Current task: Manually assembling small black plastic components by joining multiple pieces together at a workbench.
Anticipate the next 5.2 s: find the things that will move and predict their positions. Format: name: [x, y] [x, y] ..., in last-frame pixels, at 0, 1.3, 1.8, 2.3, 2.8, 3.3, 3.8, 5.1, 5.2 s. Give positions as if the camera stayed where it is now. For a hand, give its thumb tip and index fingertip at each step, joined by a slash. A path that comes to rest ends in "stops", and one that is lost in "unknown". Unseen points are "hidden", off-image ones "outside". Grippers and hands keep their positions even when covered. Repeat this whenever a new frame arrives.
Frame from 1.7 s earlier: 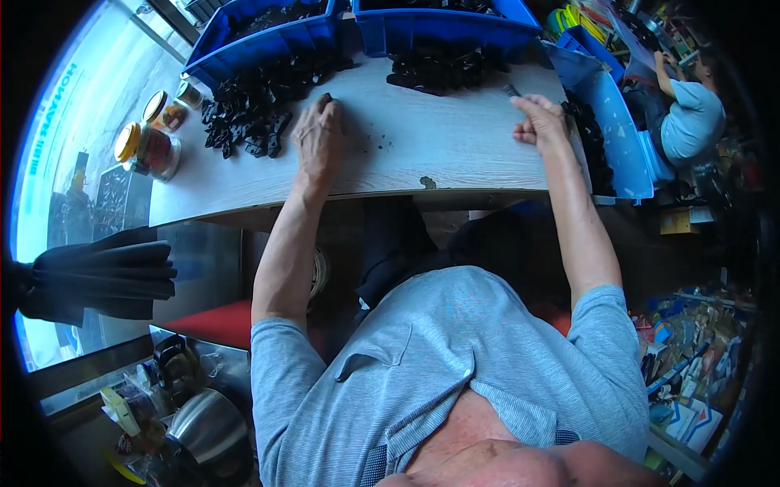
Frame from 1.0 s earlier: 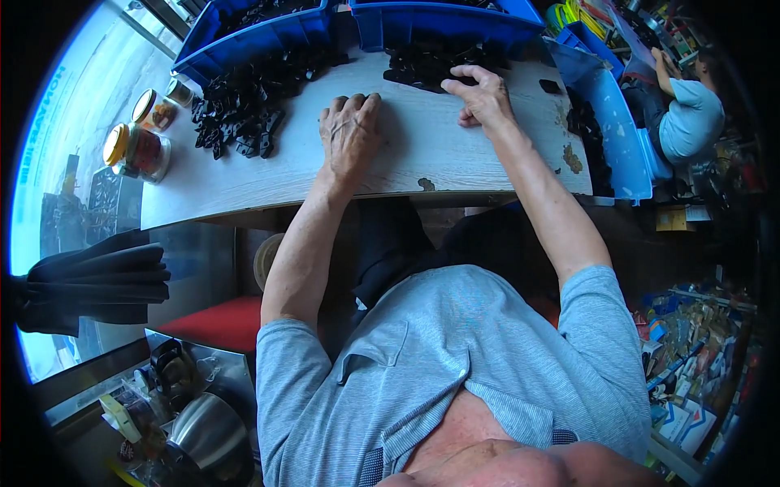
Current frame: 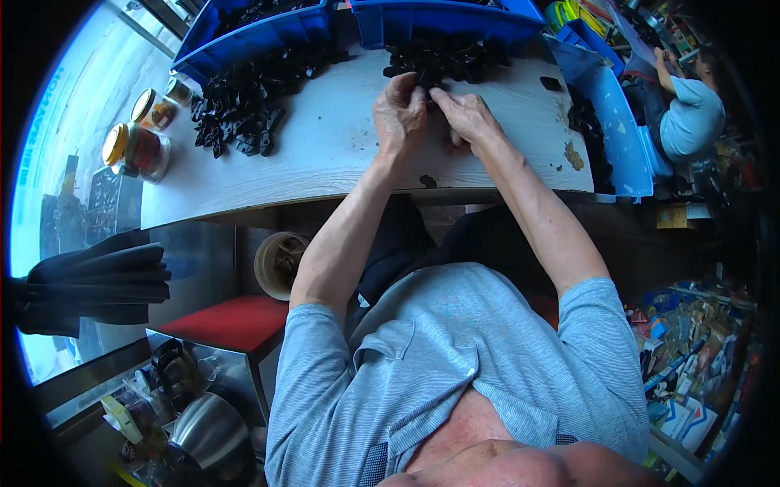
black plastic housing: [419, 89] [431, 111] [427, 111] [435, 101] [554, 99] hidden hidden hidden hidden
black plastic insert: [435, 90] [437, 109] hidden hidden hidden hidden hidden hidden hidden
black plastic housing: hidden hidden hidden [290, 121] [351, 127] [350, 107] [380, 101] [425, 110] [439, 107]
left hand: [421, 86]/[418, 76] [416, 115]/[432, 103] [404, 123]/[411, 97] [300, 143]/[300, 122] [343, 132]/[348, 114] [341, 109]/[333, 102] [374, 113]/[373, 96] [321, 115]/[335, 87] [286, 117]/[298, 91]
right hand: [433, 88]/[434, 106] [435, 117]/[435, 104] [430, 120]/[432, 108] [437, 110]/[446, 103] [553, 92]/[556, 95] [449, 92]/[458, 82] [432, 89]/[441, 85] [427, 120]/[433, 110] [440, 115]/[447, 107]

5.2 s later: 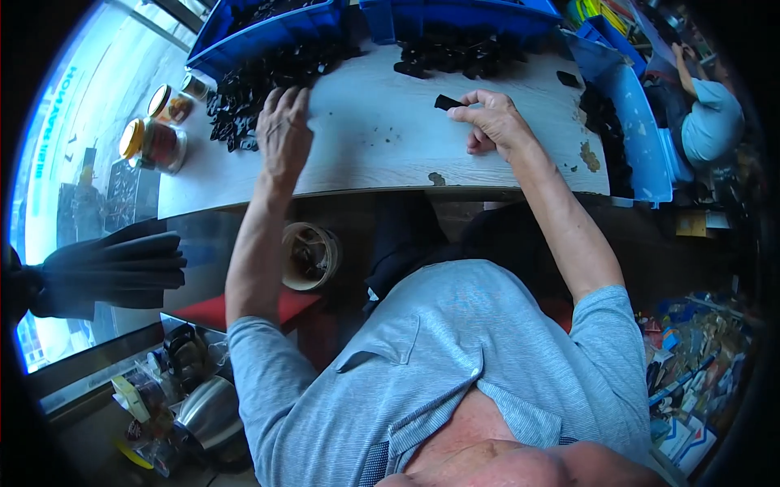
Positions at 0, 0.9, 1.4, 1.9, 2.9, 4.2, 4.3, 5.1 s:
black plastic housing: [448, 103] [569, 89] [569, 89] [569, 89] [569, 89] hidden hidden hidden
black plastic housing: hidden [348, 108] [394, 102] [459, 104] [459, 102] hidden hidden hidden
black plastic insert: hidden [475, 74] [473, 90] [467, 102] hidden hidden hidden hidden
left hand: [297, 113]/[308, 88] [344, 115]/[340, 111] [391, 113]/[392, 93] [445, 101]/[459, 90] [356, 68]/[358, 57] [357, 82]/[358, 72] [356, 82]/[358, 72] [356, 96]/[359, 76]
right hand: [450, 111]/[459, 104] [476, 73]/[492, 59] [475, 93]/[485, 82] [469, 114]/[469, 99] [462, 114]/[470, 103] [507, 73]/[509, 49] [507, 72]/[509, 49] [507, 76]/[511, 76]

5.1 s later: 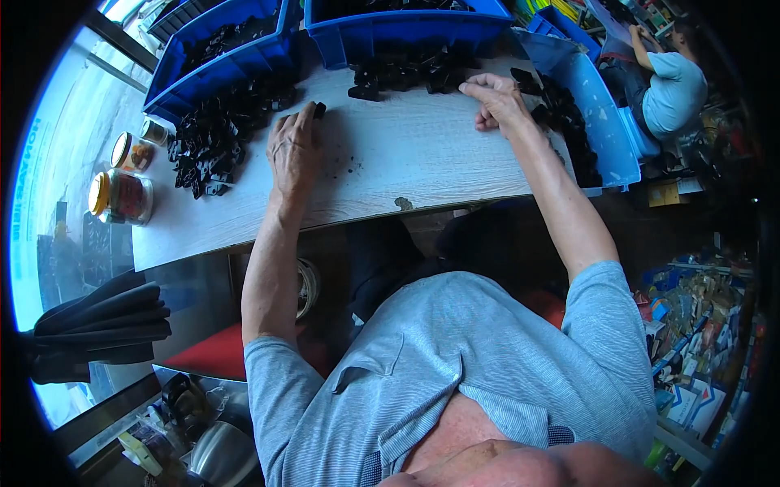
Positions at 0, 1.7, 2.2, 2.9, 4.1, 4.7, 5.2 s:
black plastic housing: [319, 110] [476, 97] hidden hidden hidden hidden hidden
black plastic housing: hidden hidden [323, 107] [340, 105] [449, 108] [438, 110] hidden
black plastic insert: hidden hidden hidden [441, 94] [455, 106] hidden hidden
black plastic housing: hidden hidden hidden [302, 106] [310, 111] [310, 111] [325, 115]
left hand: [313, 126]/[314, 105] [289, 114]/[297, 91] [323, 110]/[315, 109] [335, 116]/[335, 104] [432, 116]/[447, 99] [389, 119]/[409, 94] [315, 122]/[315, 108]
right hand: [462, 85]/[466, 84] [476, 107]/[481, 101] [502, 84]/[510, 75] [443, 98]/[449, 87] [449, 118]/[442, 102] [443, 120]/[442, 106] [512, 88]/[517, 86]

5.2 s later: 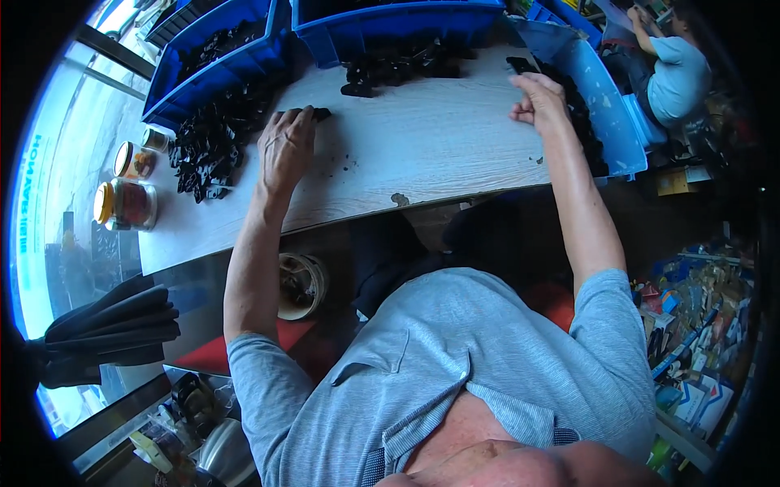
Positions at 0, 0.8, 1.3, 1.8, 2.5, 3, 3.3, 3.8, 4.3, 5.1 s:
black plastic housing: [321, 114] [368, 113] [418, 90] [413, 113] [402, 120] [400, 117] [434, 96] [539, 90] hidden hidden
black plastic insert: hidden [446, 73] [429, 90] [418, 109] hidden hidden hidden hidden hidden hidden
black plastic housing: hidden hidden hidden hidden hidden hidden hidden [298, 143] [320, 131] [337, 141]
left hand: [311, 122]/[310, 108] [366, 125]/[366, 105] [415, 94]/[414, 81] [398, 121]/[406, 103] [375, 133]/[383, 110] [229, 158]/[224, 143] [297, 146]/[299, 127] [292, 160]/[294, 137] [311, 139]/[313, 122] [327, 145]/[327, 128]
right hand: [509, 78]/[515, 75] [449, 77]/[457, 73] [427, 101]/[435, 105] [420, 120]/[413, 103] [412, 126]/[410, 112] [408, 121]/[416, 110] [441, 100]/[449, 96] [538, 79]/[547, 78] [503, 68]/[513, 54] [475, 59]/[487, 47]

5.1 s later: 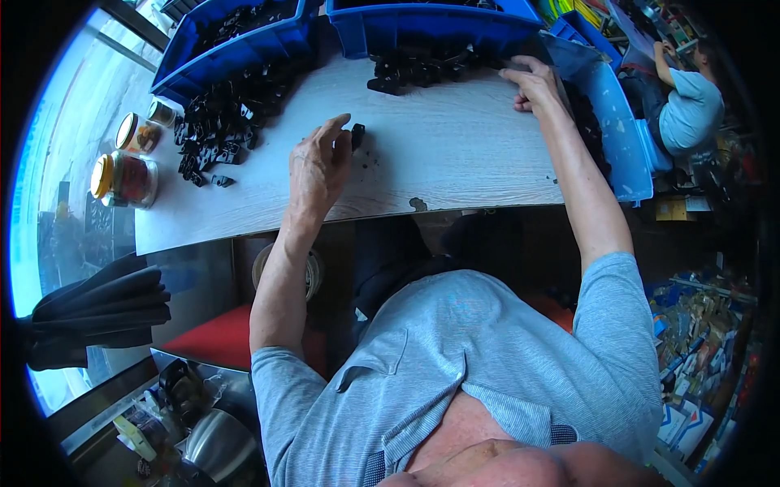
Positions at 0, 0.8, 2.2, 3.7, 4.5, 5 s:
black plastic housing: [357, 135] [381, 129] [438, 114] [448, 124] [444, 124] [447, 117]
black plastic insert: hidden [489, 67] [454, 120] [455, 120] hidden hidden
black plastic housing: [223, 180] [223, 180] [223, 180] [223, 180] [223, 180] [263, 166]
left hand: [346, 138]/[348, 120] [366, 142]/[376, 118] [439, 120]/[442, 100] [432, 129]/[444, 114] [410, 138]/[428, 112] [258, 178]/[252, 155]
right hand: [504, 70]/[515, 59] [492, 70]/[498, 69] [456, 112]/[458, 113] [459, 129]/[456, 116] [454, 131]/[453, 117] [454, 125]/[457, 114]

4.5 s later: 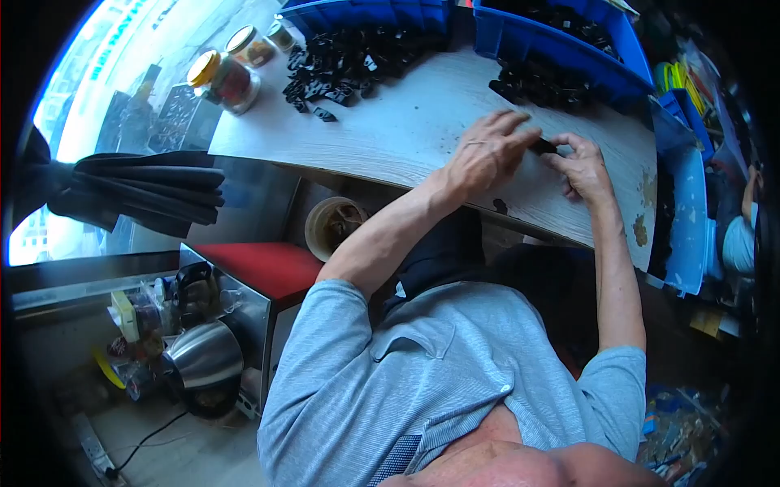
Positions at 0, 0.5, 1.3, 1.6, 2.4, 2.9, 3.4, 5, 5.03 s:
black plastic housing: [542, 146] [547, 141] [625, 137] hidden hidden hidden hidden hidden hidden
black plastic housing: [325, 114] [369, 116] [441, 125] [492, 134] [497, 131] [496, 130] [496, 130] [543, 138] [543, 138]
black plastic insert: hidden hidden hidden hidden hidden hidden [580, 102] [550, 141] [551, 141]
left hand: [510, 146]/[534, 129] [356, 128]/[359, 106] [427, 133]/[432, 119] [475, 142]/[485, 127] [483, 140]/[490, 125] [483, 138]/[491, 124] [483, 137]/[488, 125] [525, 135]/[541, 126] [524, 134]/[541, 125]
right hand: [550, 157]/[552, 143] [552, 151]/[557, 142] [625, 144]/[626, 146] [618, 132]/[621, 134] [580, 94]/[581, 96] [588, 103]/[586, 107] [582, 96]/[582, 97] [550, 155]/[552, 136] [550, 155]/[552, 136]

